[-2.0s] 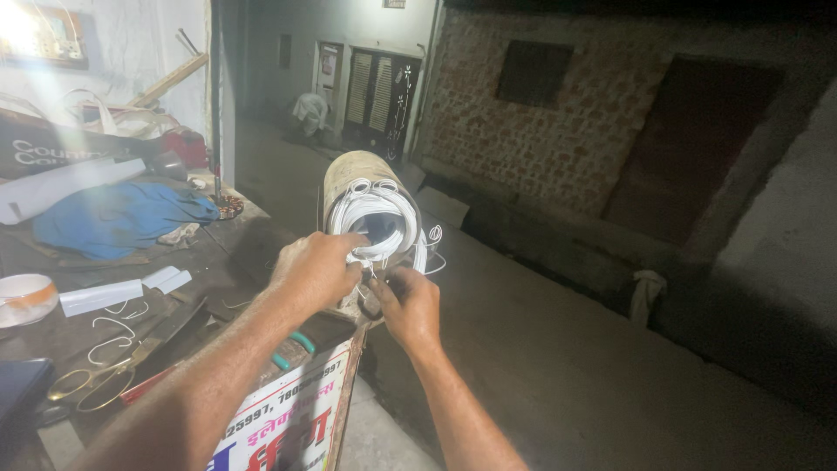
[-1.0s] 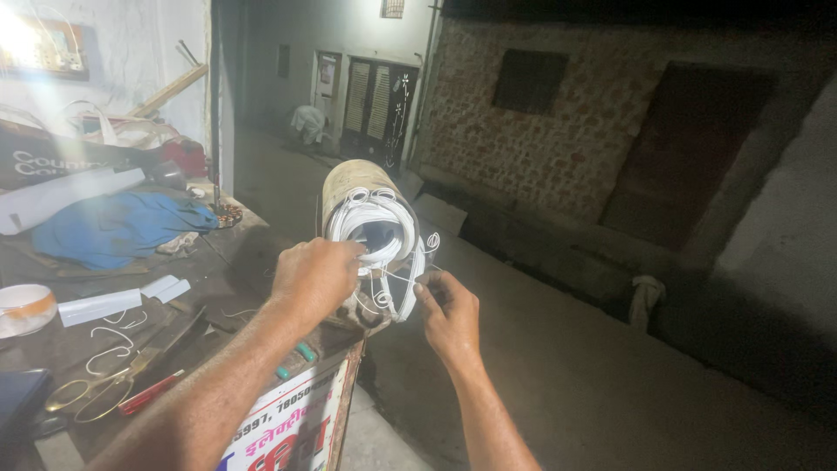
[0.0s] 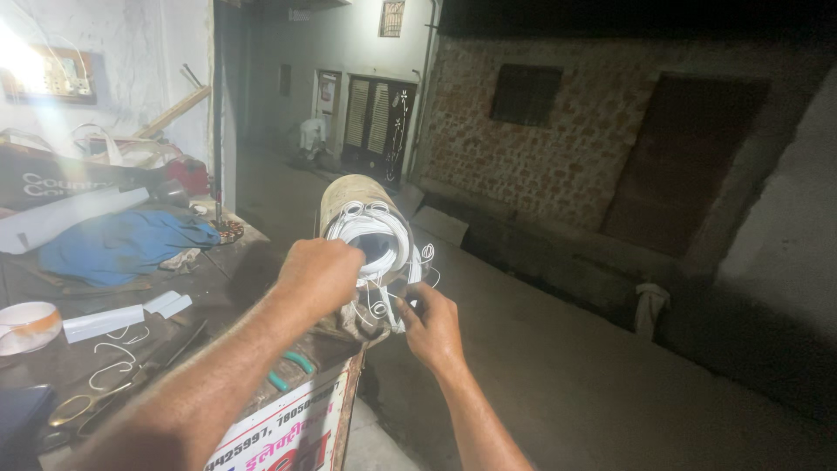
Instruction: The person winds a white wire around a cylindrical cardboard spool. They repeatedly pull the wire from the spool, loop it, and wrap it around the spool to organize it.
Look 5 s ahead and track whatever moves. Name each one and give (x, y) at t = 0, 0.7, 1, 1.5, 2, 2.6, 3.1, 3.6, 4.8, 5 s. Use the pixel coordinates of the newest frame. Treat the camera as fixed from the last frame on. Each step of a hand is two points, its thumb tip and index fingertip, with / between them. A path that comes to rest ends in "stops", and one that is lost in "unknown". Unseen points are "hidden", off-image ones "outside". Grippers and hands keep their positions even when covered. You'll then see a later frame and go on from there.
beige cylindrical spool with white windings: (364, 224) (349, 229) (345, 230) (345, 229) (349, 230) (353, 232) (339, 232) (337, 229) (342, 226) (348, 229)
left hand: (343, 280)/(344, 276) (353, 281)/(359, 270) (349, 281)/(358, 271) (347, 283)/(362, 269) (365, 294)/(372, 270) (375, 281)/(376, 267) (394, 310)/(387, 265) (385, 307)/(387, 269) (362, 311)/(366, 274) (347, 285)/(337, 262)
right hand: (397, 301)/(405, 294) (374, 293)/(390, 284) (383, 286)/(387, 285) (390, 291)/(400, 290) (406, 282)/(407, 276) (394, 300)/(388, 276) (404, 284)/(408, 273) (414, 284)/(410, 282) (396, 260)/(399, 276) (389, 254)/(394, 272)

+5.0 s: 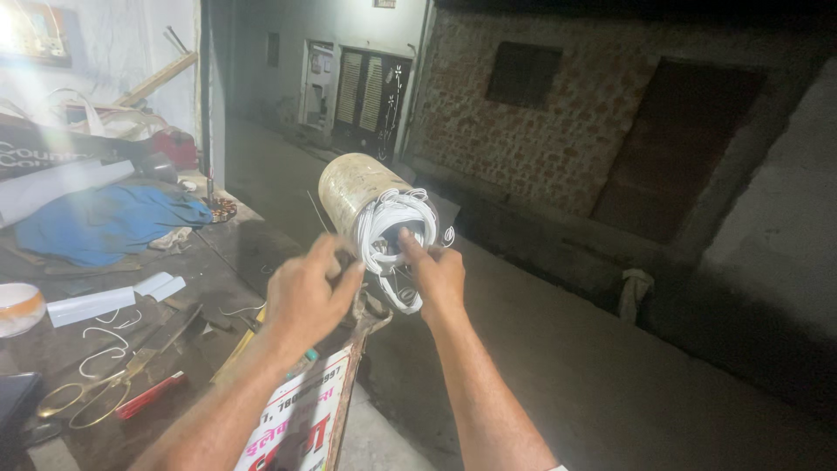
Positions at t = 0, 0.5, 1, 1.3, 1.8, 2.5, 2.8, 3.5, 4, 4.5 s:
beige cylindrical spool with white windings: (375, 208) (385, 208) (399, 208) (393, 208) (410, 222) stops
looped coil of white wire: hidden (401, 263) (403, 264) (425, 288) (445, 348) (411, 388) (393, 368) (381, 380) (367, 354) (353, 329)
left hand: (365, 266)/(354, 241) (379, 234)/(379, 197) (380, 238)/(379, 200) (376, 241)/(377, 197) (381, 243)/(385, 232) (413, 303)/(412, 338) (391, 263)/(377, 310) (401, 280)/(374, 305) (341, 274)/(362, 283) (311, 275)/(324, 281)
right hand: (405, 235)/(407, 253) (420, 259)/(414, 271) (424, 254)/(422, 261) (464, 313)/(461, 304) (481, 419)/(481, 404) (445, 424)/(448, 387) (413, 433)/(401, 412) (390, 322)/(375, 313) (381, 321)/(379, 304) (396, 325)/(398, 301)

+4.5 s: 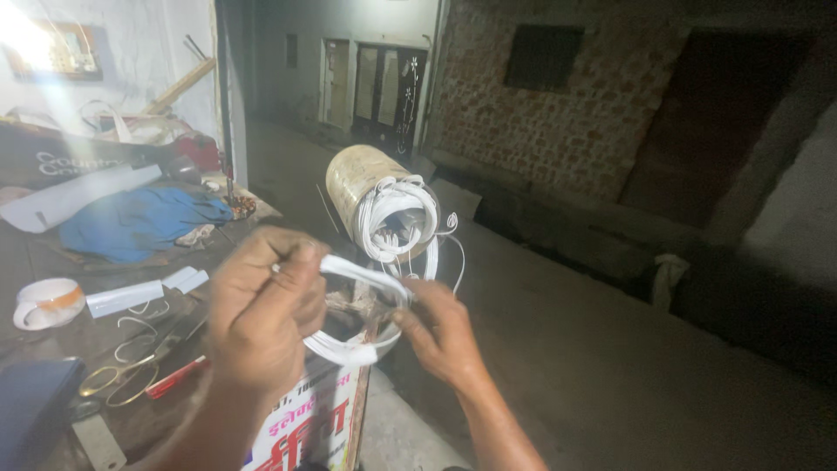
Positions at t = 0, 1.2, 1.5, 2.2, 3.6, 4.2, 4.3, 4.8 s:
looped coil of white wire: (353, 310) (424, 236) (331, 306) (415, 399) (398, 313) (445, 297) (437, 290) (428, 296)
left hand: (304, 253)/(317, 259) (452, 228)/(454, 218) (284, 210)/(307, 160) (368, 376)/(355, 326) (414, 226)/(379, 183) (445, 211)/(419, 190) (435, 211)/(411, 193) (410, 198)/(400, 204)
right hand: (401, 308)/(403, 285) (451, 244)/(440, 218) (442, 288)/(451, 260) (486, 389)/(463, 380) (443, 330)/(447, 349) (392, 323)/(402, 292) (392, 316)/(396, 297) (401, 385)/(474, 324)

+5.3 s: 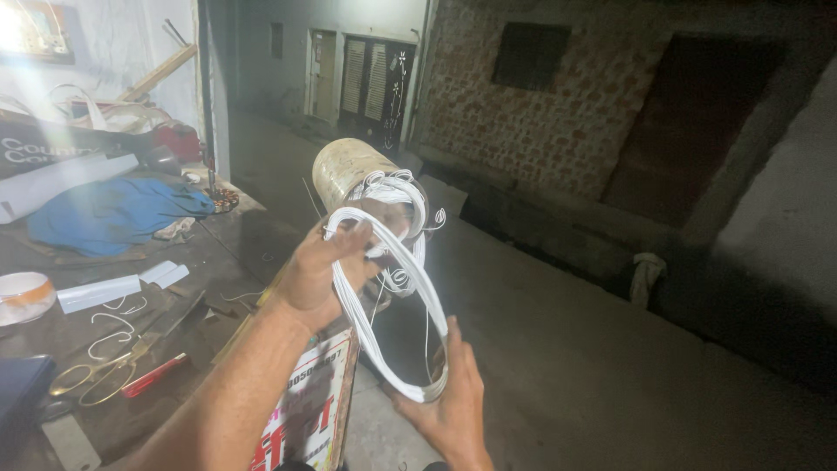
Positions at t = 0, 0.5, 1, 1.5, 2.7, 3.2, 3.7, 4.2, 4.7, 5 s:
looped coil of white wire: (390, 306) (404, 316) (397, 351) (421, 352) (429, 353) (432, 356) (432, 353) (429, 352) (430, 350) (405, 343)
left hand: (364, 225)/(380, 216) (401, 214)/(406, 226) (365, 223)/(390, 245) (359, 228)/(353, 224) (374, 241)/(373, 244) (373, 232)/(373, 235) (378, 233)/(372, 236) (383, 225)/(375, 214) (370, 236)/(373, 224) (346, 310)/(352, 264)
right hand: (391, 388)/(453, 318) (397, 407)/(449, 342) (430, 310)/(432, 283) (426, 286)/(429, 286) (436, 295)/(435, 296) (439, 300)/(437, 299) (440, 303)/(438, 303) (438, 305)/(435, 305) (439, 301)/(436, 302) (418, 294)/(416, 294)

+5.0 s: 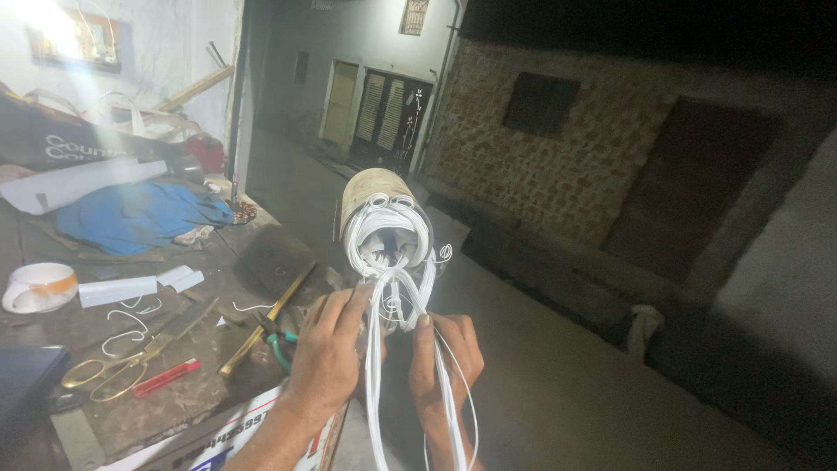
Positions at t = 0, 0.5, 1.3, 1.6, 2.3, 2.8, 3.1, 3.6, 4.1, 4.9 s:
looped coil of white wire: (411, 368) (399, 357) (345, 345) (335, 346) (379, 355) (396, 363) (399, 364) (406, 356) (403, 356) (387, 358)
left hand: (357, 331)/(367, 287) (363, 377)/(353, 311) (332, 312)/(340, 282) (321, 297)/(330, 269) (362, 306)/(362, 275) (390, 348)/(366, 277) (394, 374)/(373, 276) (387, 343)/(383, 308) (390, 334)/(363, 291) (354, 296)/(362, 276)
right hand: (428, 321)/(425, 321) (418, 305)/(414, 306) (395, 300)/(380, 263) (409, 318)/(406, 294) (393, 299)/(405, 289) (410, 306)/(411, 301) (413, 315)/(418, 306) (424, 298)/(430, 293) (421, 297)/(424, 293) (416, 310)/(413, 288)

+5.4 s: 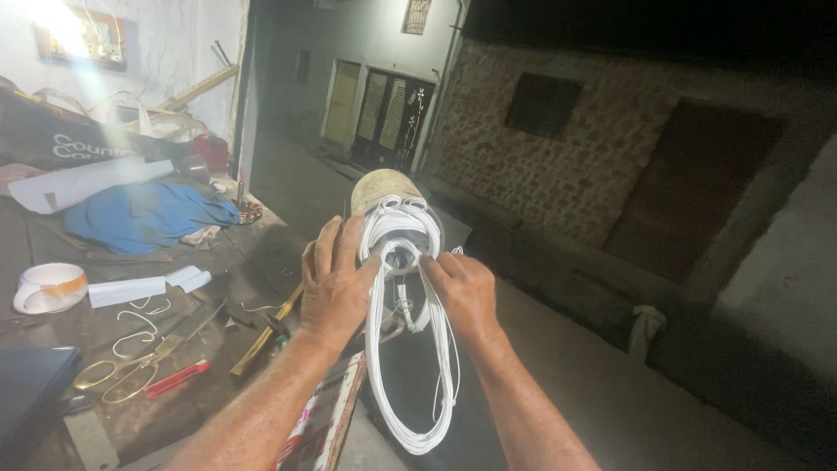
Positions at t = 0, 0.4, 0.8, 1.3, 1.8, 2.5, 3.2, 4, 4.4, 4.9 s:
looped coil of white wire: (411, 345) (410, 338) (419, 335) (418, 328) (414, 318) (416, 312) (413, 302) (418, 315) (415, 309) (418, 298)
left hand: (368, 271)/(375, 259) (378, 276)/(373, 257) (375, 268)/(368, 256) (376, 269)/(368, 262) (376, 277)/(368, 260) (382, 283)/(372, 256) (375, 271)/(370, 261) (395, 293)/(378, 259) (394, 293)/(373, 262) (386, 292)/(375, 273)

